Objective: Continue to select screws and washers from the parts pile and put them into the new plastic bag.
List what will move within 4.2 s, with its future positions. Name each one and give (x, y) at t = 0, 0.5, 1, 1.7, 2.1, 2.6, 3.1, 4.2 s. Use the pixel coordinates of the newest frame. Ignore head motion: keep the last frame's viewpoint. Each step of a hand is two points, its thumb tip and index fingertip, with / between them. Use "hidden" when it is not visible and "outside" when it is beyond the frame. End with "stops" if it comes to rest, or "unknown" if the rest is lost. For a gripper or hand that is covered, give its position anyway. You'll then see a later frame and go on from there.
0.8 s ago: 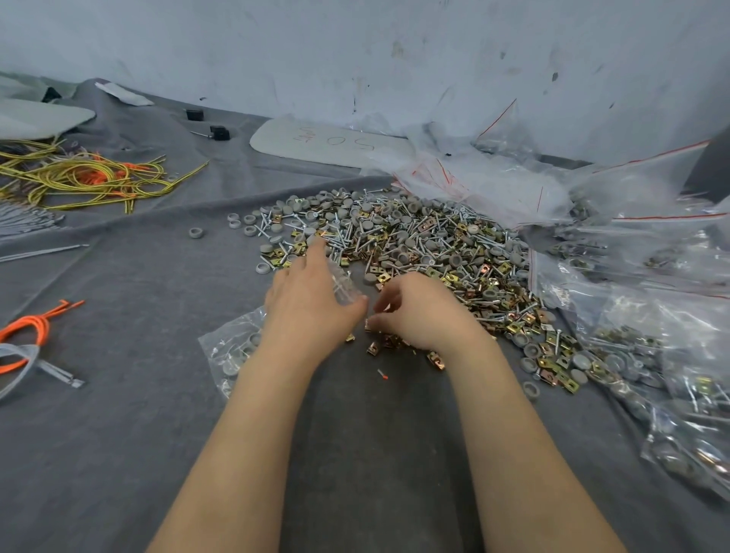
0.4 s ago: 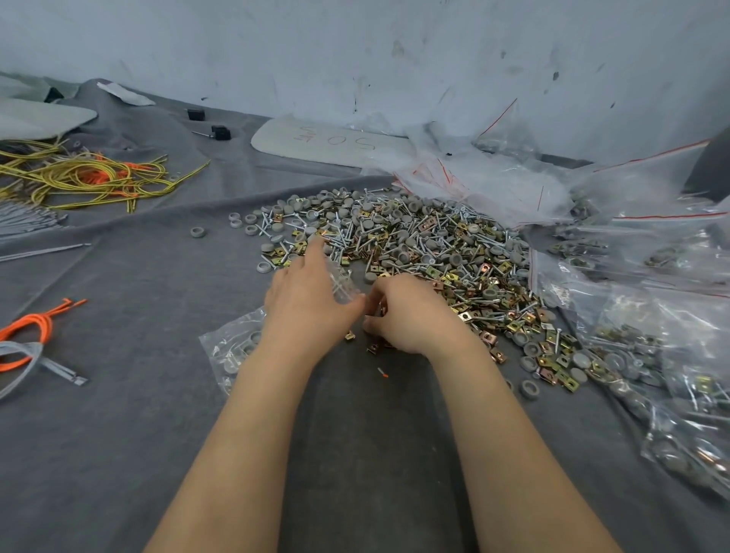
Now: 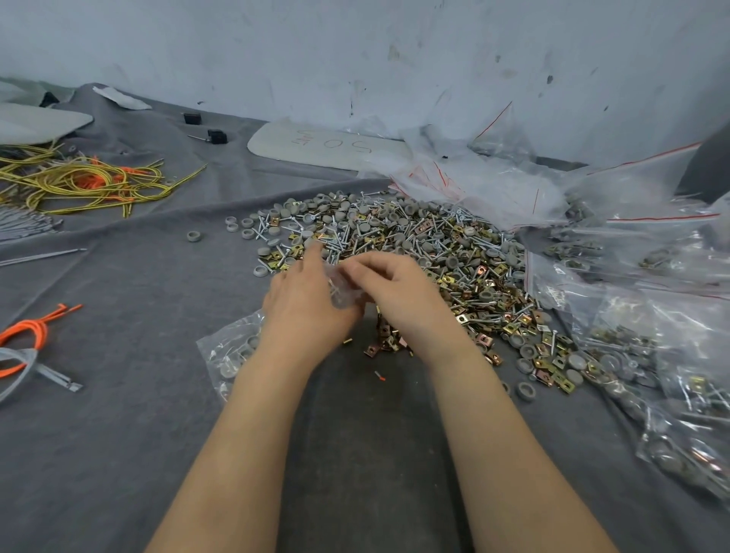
clear zip bag of screws and washers: (248, 340) (241, 344) (250, 340) (249, 340) (253, 340) (251, 339) (251, 340) (256, 326)
small brass clip nut: hidden hidden hidden hidden hidden (383, 346) (386, 285) hidden
left hand: (362, 297)/(316, 236) (348, 287)/(303, 234) (363, 295)/(320, 237) (360, 295)/(319, 235) (364, 298)/(325, 237) (364, 298)/(324, 235) (365, 298)/(324, 236) (360, 274)/(311, 205)
right hand: (342, 268)/(330, 270) (342, 332)/(346, 317) (368, 280)/(369, 275) (361, 345)/(368, 334) (352, 272)/(345, 271) (378, 327)/(378, 327) (392, 288)/(380, 277) (326, 252)/(324, 278)

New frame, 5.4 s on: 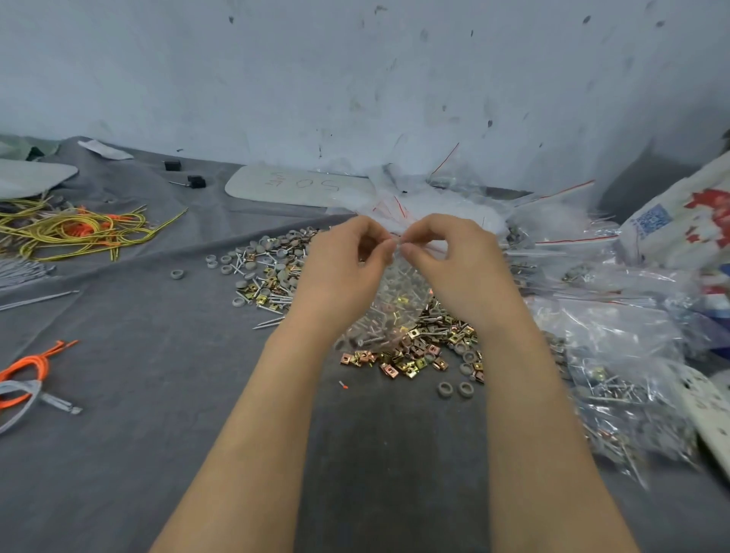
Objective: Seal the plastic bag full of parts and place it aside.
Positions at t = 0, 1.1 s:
clear zip bag of screws and washers: (386, 301) (399, 252)
left hand: (392, 239)/(395, 245) (385, 178)/(387, 188)
right hand: (397, 239)/(396, 240) (498, 242)/(498, 246)

